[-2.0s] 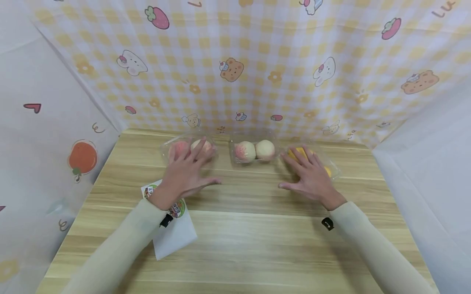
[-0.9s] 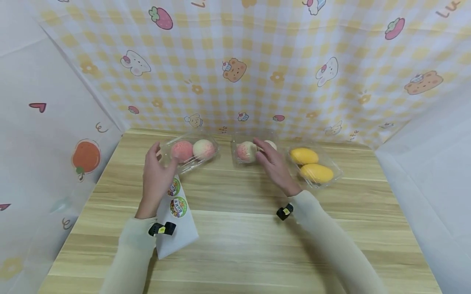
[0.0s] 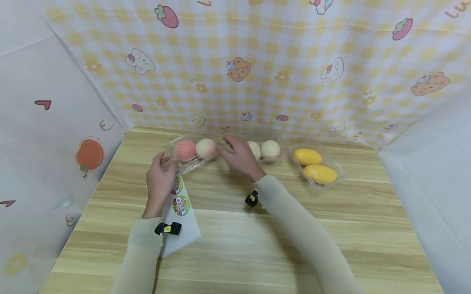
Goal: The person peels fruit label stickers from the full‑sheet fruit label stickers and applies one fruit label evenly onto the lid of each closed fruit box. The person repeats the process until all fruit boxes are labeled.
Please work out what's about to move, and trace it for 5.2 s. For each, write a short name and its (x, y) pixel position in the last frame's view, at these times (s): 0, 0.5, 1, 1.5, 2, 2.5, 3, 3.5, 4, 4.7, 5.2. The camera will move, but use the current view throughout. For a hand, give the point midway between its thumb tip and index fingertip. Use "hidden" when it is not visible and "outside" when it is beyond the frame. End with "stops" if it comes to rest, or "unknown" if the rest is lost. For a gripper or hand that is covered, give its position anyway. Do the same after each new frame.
clear plastic box with pink and cream peaches: (194, 151) (194, 151) (194, 151) (198, 153) (201, 155) (204, 160) (205, 164) (209, 169) (210, 173) (213, 178) (219, 184)
left hand: (164, 155) (168, 156) (169, 157) (171, 156) (175, 157) (175, 159) (176, 161) (179, 166) (181, 170) (184, 176) (190, 181)
right hand: (217, 141) (211, 145) (212, 148) (215, 155) (219, 163) (223, 175) (222, 181) (226, 187) (228, 189) (233, 194) (240, 196)

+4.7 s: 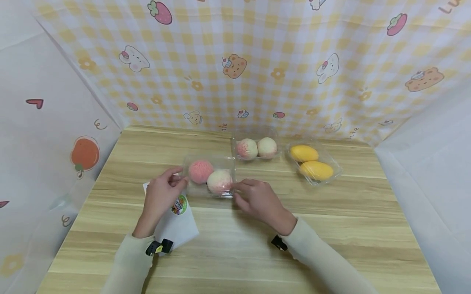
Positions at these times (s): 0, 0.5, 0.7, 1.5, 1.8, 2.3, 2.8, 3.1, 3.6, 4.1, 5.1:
clear plastic box with pink and cream peaches: (210, 176) (216, 182) (220, 183) (240, 186) (246, 186) (250, 185) stops
white sheet of fruit labels: (176, 220) (176, 220) (176, 220) (176, 220) (176, 220) (176, 220) (176, 220) (176, 220) (176, 220) (174, 212) (177, 209)
left hand: (180, 174) (186, 180) (190, 182) (207, 184) (214, 186) (220, 187) (206, 185) (181, 181) (159, 185) (156, 188) (160, 186)
right hand: (230, 192) (237, 194) (242, 194) (266, 193) (271, 193) (276, 191) stops

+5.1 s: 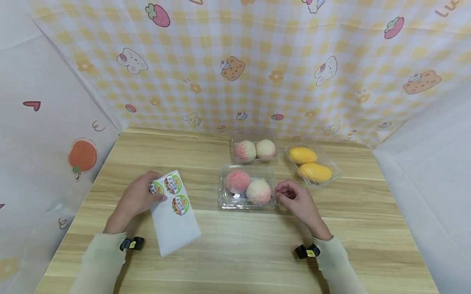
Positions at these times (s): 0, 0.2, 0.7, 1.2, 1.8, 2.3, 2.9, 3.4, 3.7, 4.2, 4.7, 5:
white sheet of fruit labels: (174, 212) (179, 209) (185, 205) (197, 193) (228, 199) (243, 202) (244, 205) (246, 210) (245, 210) (242, 208) (239, 206) (237, 203)
oval fruit label sticker: (156, 189) (159, 188) (167, 186) (187, 183) (216, 190) (238, 192) (244, 192) (247, 195) (248, 197) (247, 195) (244, 194) (242, 193)
left hand: (158, 188) (160, 186) (172, 181) (190, 184) (220, 193) (245, 194) (253, 199) (251, 199) (243, 192) (238, 191) (239, 187) (238, 183)
right hand: (274, 194) (274, 194) (274, 194) (274, 194) (276, 185) (263, 177) (244, 186) stops

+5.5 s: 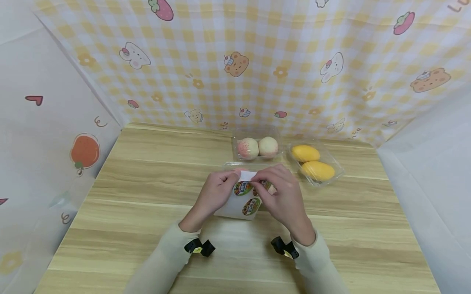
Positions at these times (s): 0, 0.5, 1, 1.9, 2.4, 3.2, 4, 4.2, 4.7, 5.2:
white sheet of fruit labels: (239, 198) (238, 197) (239, 195) (238, 193) (223, 193) (183, 199) (163, 198) (161, 204) stops
oval fruit label sticker: (243, 188) (241, 188) (242, 187) (244, 179) (247, 179) (252, 175) (254, 174) (254, 174) (256, 172) (259, 172)
left hand: (240, 176) (232, 179) (227, 179) (215, 176) (196, 176) (149, 181) (122, 182) (120, 185) (120, 187) (154, 166)
right hand: (250, 183) (250, 185) (252, 184) (256, 183) (258, 182) (262, 178) (263, 178) (263, 177) (266, 176) (269, 175)

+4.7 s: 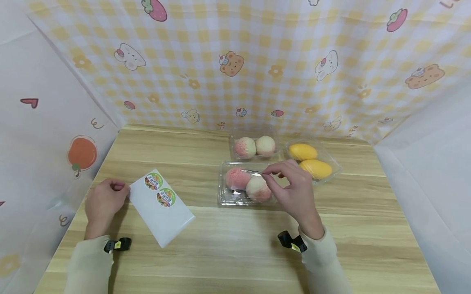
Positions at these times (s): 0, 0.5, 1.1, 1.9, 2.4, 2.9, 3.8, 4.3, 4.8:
left hand: (118, 188) (151, 167) (225, 171) (240, 172) (239, 172) (238, 175) (237, 178) (237, 180) (239, 184)
right hand: (262, 175) (265, 174) (267, 174) (265, 173) (263, 172) (259, 174) (256, 177) (253, 178) (251, 180)

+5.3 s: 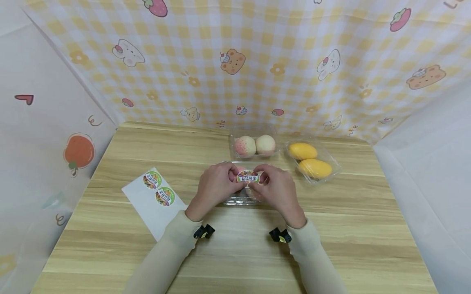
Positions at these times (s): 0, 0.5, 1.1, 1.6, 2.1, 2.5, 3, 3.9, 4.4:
clear plastic box with pink and cream peaches: (248, 186) (248, 186) (248, 186) (248, 186) (248, 186) (248, 186) (248, 184) (236, 185) (223, 183)
oval fruit label sticker: (248, 177) (248, 179) (248, 179) (248, 179) (248, 179) (248, 179) (248, 179) (235, 180) (224, 177)
left hand: (239, 181) (241, 180) (235, 178) (223, 171) (216, 173) (216, 176) (217, 182) (204, 183) (192, 178)
right hand: (250, 180) (247, 181) (259, 179) (273, 176) (278, 179) (277, 181) (275, 185) (263, 190) (249, 192)

